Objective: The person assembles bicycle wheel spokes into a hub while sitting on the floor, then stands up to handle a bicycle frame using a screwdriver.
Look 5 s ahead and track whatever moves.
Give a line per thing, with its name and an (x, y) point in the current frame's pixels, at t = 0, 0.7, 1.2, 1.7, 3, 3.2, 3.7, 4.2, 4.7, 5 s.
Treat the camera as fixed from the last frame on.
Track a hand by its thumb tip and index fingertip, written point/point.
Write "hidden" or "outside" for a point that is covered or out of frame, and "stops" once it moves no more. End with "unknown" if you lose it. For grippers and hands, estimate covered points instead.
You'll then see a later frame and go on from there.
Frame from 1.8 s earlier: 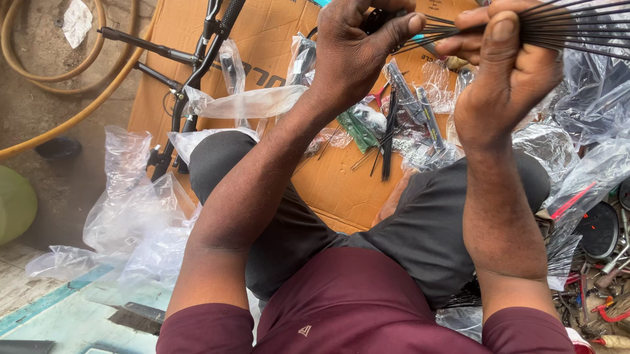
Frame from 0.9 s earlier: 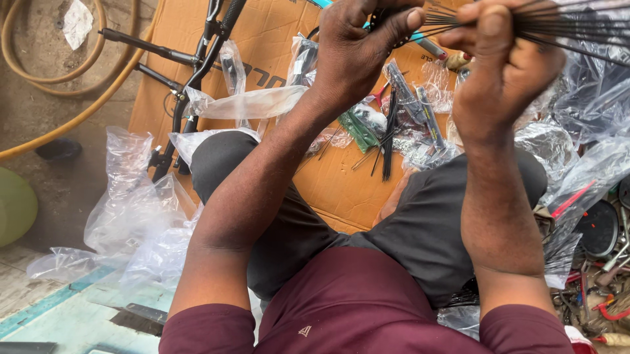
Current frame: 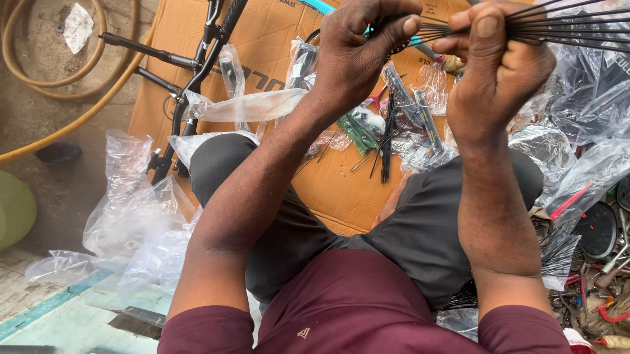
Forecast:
black bicycle wheel hub: (388, 33) (385, 28) (387, 34) (385, 35) (381, 44) (378, 45) (377, 48) (375, 48) (366, 57) (357, 51)
bundle of black spokes: (512, 28) (508, 19) (520, 23) (522, 17) (507, 31) (436, 35) (506, 35) (499, 30) (420, 88) (393, 202)
left hand: (414, 24)/(412, 9) (408, 12)/(412, 4) (410, 16)/(413, 6) (408, 16)/(412, 8) (394, 28)/(394, 26) (389, 28)/(391, 25) (384, 30)/(386, 26) (382, 29)/(391, 13) (377, 8)/(389, 8) outside/(372, 3)
right hand: (490, 18)/(468, 17) (488, 17)/(465, 22) (502, 22)/(475, 18) (504, 14)/(473, 11) (462, 26)/(454, 35) (415, 44)/(412, 53) (475, 30)/(461, 34) (468, 28)/(458, 25) (413, 64)/(413, 67) (403, 193)/(404, 210)

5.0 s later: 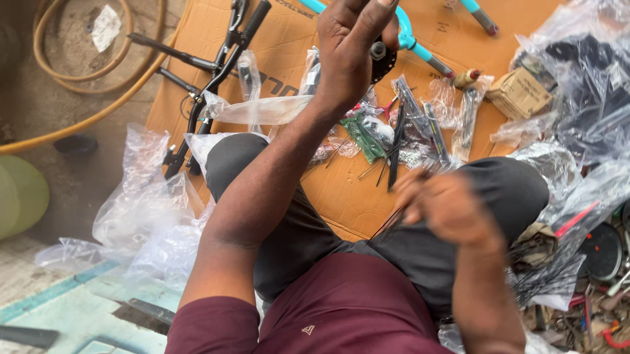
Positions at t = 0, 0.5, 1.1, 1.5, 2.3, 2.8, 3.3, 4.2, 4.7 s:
black bicycle wheel hub: (379, 57) (409, 111) (387, 102) (406, 91) (379, 49) (358, 30) (365, 15) (372, 41) (372, 48)
bundle of black spokes: (404, 205) (488, 85) (433, 50) (449, 55) (524, 24) outside outside (462, 10) (438, 14)
left hand: (382, 4)/(395, 14) (445, 54)/(452, 55) (396, 67)/(395, 43) (419, 76)/(416, 56) (388, 19)/(396, 0) (376, 10)/(377, 14) (378, 8)/outside (388, 28)/(389, 6) (389, 34)/(390, 15)
right hand: (414, 196)/(414, 213) (463, 78)/(444, 92) (395, 67)/(382, 58) (433, 55)/(412, 56) (545, 18)/(523, 19) outside outside outside outside

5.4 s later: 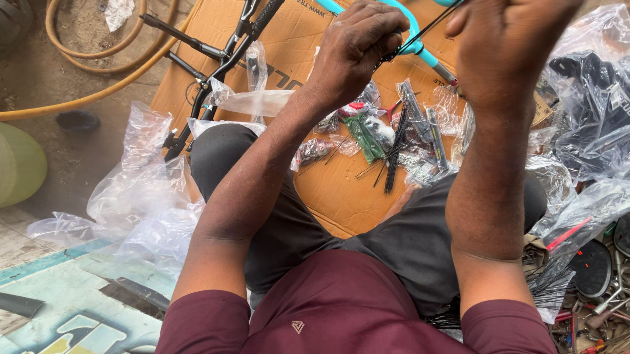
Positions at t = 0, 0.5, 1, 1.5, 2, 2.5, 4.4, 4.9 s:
bundle of black spokes: (441, 18) (422, 36) (429, 28) (437, 19) (446, 8) (432, 12) hidden hidden
left hand: (400, 37)/(402, 23) (397, 34)/(401, 17) (390, 28)/(396, 15) (392, 26)/(396, 13) (390, 31)/(398, 19) (391, 39)/(399, 29) unknown
right hand: outside (412, 23)/(429, 29) unknown

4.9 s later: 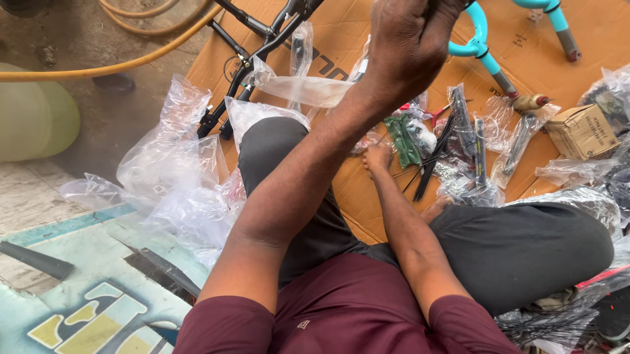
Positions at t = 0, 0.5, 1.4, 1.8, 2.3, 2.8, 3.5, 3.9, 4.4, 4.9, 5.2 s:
black bicycle wheel hub: hidden (460, 12) (494, 49) (502, 56) (503, 55) (504, 55) (502, 62) (500, 68) (501, 70) (476, 71) (484, 58)
few thin black spokes: hidden (412, 126) (613, 79) (597, 75) (618, 77) (594, 71) (536, 58) (591, 72) hidden hidden hidden
left hand: outside outside/(468, 6) (506, 37)/(500, 44) (513, 52)/(527, 37) (510, 48)/(523, 34) (515, 55)/(523, 38) (514, 57)/(525, 40) (513, 62)/(524, 46) (511, 59)/(526, 46) (485, 45)/(478, 61) (489, 38)/(488, 48)
right hand: (373, 140)/(368, 147) (406, 118)/(404, 123) outside outside outside outside (560, 48)/(565, 73) outside (588, 61)/(560, 65) (451, 146)/(459, 150) (434, 154)/(443, 158)

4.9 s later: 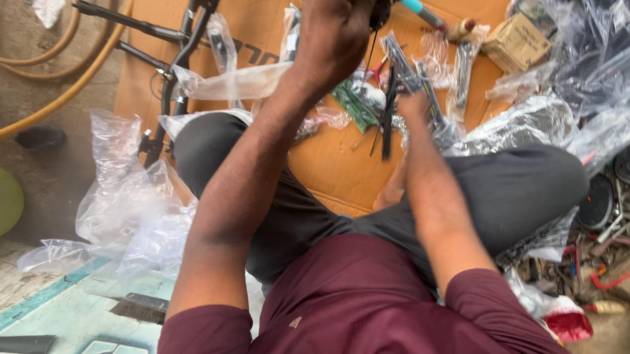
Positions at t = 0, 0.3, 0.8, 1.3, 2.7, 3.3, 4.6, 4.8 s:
black bicycle wheel hub: (378, 12) outside outside outside outside outside (382, 7) (380, 13)
small bunch of black spokes: hidden (386, 131) (450, 37) hidden outside outside hidden hidden
left hand: outside/(377, 1) outside outside outside outside outside outside outside
right hand: (401, 97)/(410, 98) (388, 110)/(399, 111) (452, 38)/(435, 52) outside outside outside unknown

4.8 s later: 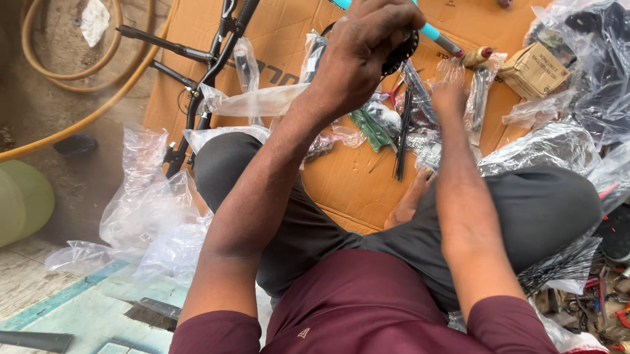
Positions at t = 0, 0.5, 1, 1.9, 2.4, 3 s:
black bicycle wheel hub: (398, 47) (392, 54) (394, 48) (393, 48) (388, 70) (383, 63)
single black spoke: hidden (401, 142) (519, 41) hidden hidden hidden
left hand: (400, 28)/(415, 16) (397, 39)/(408, 23) (396, 26)/(411, 21) (397, 26)/(411, 20) (389, 48)/(409, 45) (377, 41)/(391, 25)
right hand: (440, 74)/(452, 70) (411, 116)/(413, 120) (600, 62)/(579, 46) (441, 46)/(460, 15) (366, 104)/(378, 74) (384, 93)/(382, 69)

